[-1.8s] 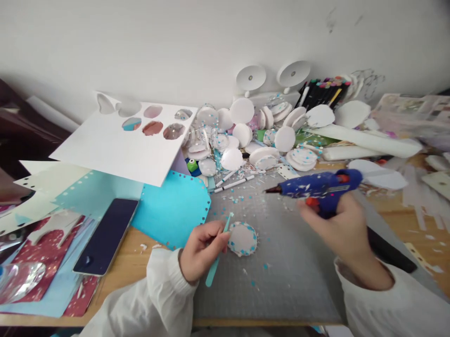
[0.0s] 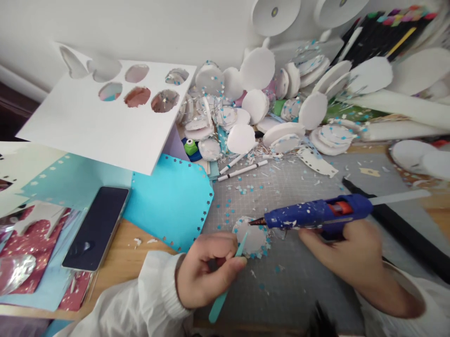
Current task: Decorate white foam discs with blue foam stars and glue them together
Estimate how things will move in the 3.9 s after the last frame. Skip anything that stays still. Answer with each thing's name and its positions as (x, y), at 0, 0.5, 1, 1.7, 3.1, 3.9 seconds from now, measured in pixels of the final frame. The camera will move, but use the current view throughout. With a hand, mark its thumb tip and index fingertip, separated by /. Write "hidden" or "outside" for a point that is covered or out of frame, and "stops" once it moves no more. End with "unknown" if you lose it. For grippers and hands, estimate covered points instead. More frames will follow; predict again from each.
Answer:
blue hot glue gun: (347, 209) (370, 204) stops
teal tweezers: (231, 275) (230, 314) (260, 325) (351, 228) (298, 212) (295, 213)
tiny white foam star: (249, 228) (242, 238) (253, 245) (278, 209) (263, 227) (260, 228)
left hand: (248, 259)/(220, 280) (245, 278)/(238, 315) (263, 275)/(274, 317) (250, 236)/(256, 258) (247, 234)/(251, 235) (246, 232)/(250, 234)

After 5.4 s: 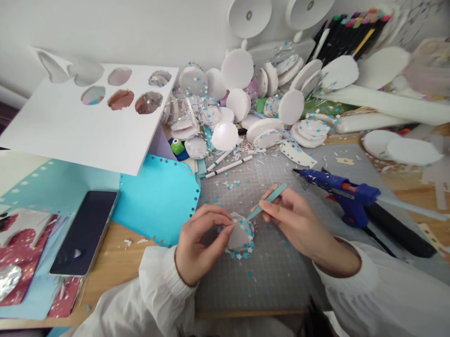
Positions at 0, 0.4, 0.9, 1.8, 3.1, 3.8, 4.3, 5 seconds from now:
teal tweezers: (266, 202) (265, 203) (276, 195) (294, 195) (286, 197) (281, 197) (276, 193) (278, 191)
white foam disc with blue stars: (238, 235) (238, 235) (235, 235) (234, 241) (236, 243) (230, 233) (224, 272) (244, 242)
left hand: (231, 228)/(235, 229) (231, 227)/(236, 229) (229, 221)/(233, 225) (242, 253)/(233, 231) (254, 274)/(228, 230) (245, 246)/(234, 214) (250, 309)/(231, 253) (226, 232)/(231, 222)
right hand: (261, 201)/(264, 205) (261, 202)/(266, 205) (275, 192)/(279, 192) (292, 193)/(293, 192) (270, 198)/(273, 197) (267, 196)/(270, 197) (264, 190)/(265, 191) (265, 190)/(267, 193)

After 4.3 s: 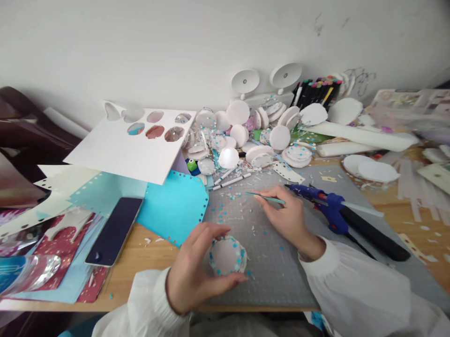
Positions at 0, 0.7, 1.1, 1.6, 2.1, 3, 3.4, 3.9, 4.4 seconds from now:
teal tweezers: (267, 198) (268, 197) (260, 201) (266, 197) (252, 211) (260, 208) (225, 236) (212, 250) (213, 246)
white foam disc with blue stars: (227, 256) (244, 240) stops
tiny pale blue foam star: hidden hidden (243, 195) (240, 198) (224, 220) (231, 214) (215, 218) (212, 213) (216, 210)
left hand: (245, 279)/(231, 234) (229, 223)/(232, 216) (217, 221)/(225, 220) (217, 218)/(224, 217) (227, 224)/(229, 221) (224, 223)/(228, 224) (223, 229)/(224, 260) (214, 223)/(218, 247) (218, 221)/(220, 245)
right hand: (258, 196)/(259, 197) (259, 197)/(260, 198) (252, 200)/(251, 200) (258, 197)/(265, 200) (251, 209)/(261, 212) (258, 210)/(267, 211) (242, 258)/(238, 265) (330, 235)/(346, 238) (313, 207)/(327, 213)

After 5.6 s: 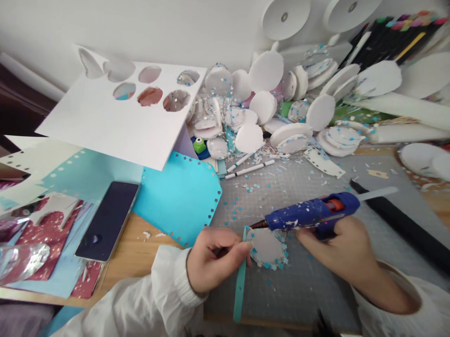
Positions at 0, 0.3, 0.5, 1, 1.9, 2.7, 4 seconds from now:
blue hot glue gun: (316, 214) (316, 215) (316, 215) (318, 217) (376, 208) stops
teal tweezers: (241, 273) (241, 274) (241, 274) (241, 275) (260, 325) (340, 265) (309, 216)
tiny pale blue foam star: (247, 228) (247, 229) (247, 229) (247, 227) (245, 238) hidden (271, 233)
left hand: (253, 244)/(250, 275) (253, 244)/(250, 276) (254, 244)/(250, 273) (254, 245)/(251, 275) (256, 255)/(270, 294) (273, 238)/(272, 250) (278, 282)/(262, 237)
right hand: (299, 223)/(318, 245) (298, 223)/(318, 246) (300, 223)/(317, 245) (298, 222)/(306, 226) unknown

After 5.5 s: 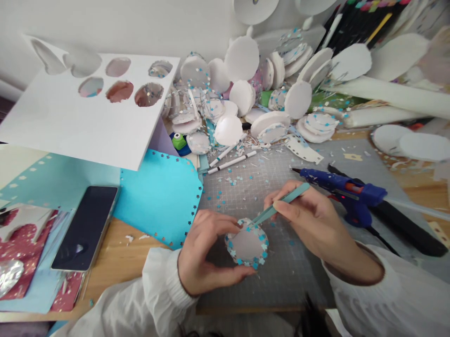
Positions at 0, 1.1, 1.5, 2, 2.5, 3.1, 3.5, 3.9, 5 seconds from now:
teal tweezers: (279, 205) (279, 205) (281, 202) (293, 184) (298, 181) (290, 195) (271, 181) (260, 181) (260, 192)
left hand: (259, 278)/(242, 234) (258, 277)/(243, 234) (259, 275)/(243, 233) (250, 261)/(243, 228) (248, 258)/(241, 226) (248, 256)/(241, 227) (218, 236)/(214, 256) (214, 242)/(212, 268) (216, 242)/(221, 266)
right hand: (276, 204)/(279, 202) (275, 203)/(276, 202) (279, 199)/(282, 198) (294, 182)/(293, 179) (288, 184)/(294, 177) (275, 195)/(285, 194) (260, 183)/(261, 182) (250, 183)/(249, 184) (248, 192)/(247, 191)

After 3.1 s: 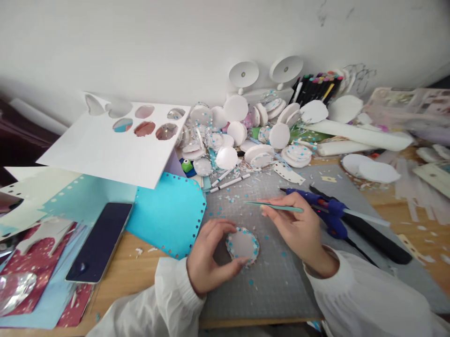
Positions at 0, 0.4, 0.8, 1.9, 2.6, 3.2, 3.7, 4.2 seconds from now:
teal tweezers: (276, 207) (261, 197) (254, 198) (253, 206) (252, 209) (255, 221) (255, 222) (259, 257)
tiny white foam star: hidden hidden hidden (237, 199) (226, 218) (226, 232) (227, 234) (224, 220)
left hand: (245, 260)/(239, 235) (221, 240)/(217, 258) (218, 244)/(216, 269) (219, 243)/(223, 268) (217, 238)/(225, 242) (226, 235)/(228, 241) (227, 237)/(229, 243) (230, 246)/(232, 269)
right hand: (265, 208)/(272, 207) (253, 198)/(254, 198) (246, 199)/(245, 199) (245, 206)/(244, 205) (250, 206)/(260, 209) (251, 221)/(261, 220) (252, 222)/(261, 220) (258, 256)/(253, 264)

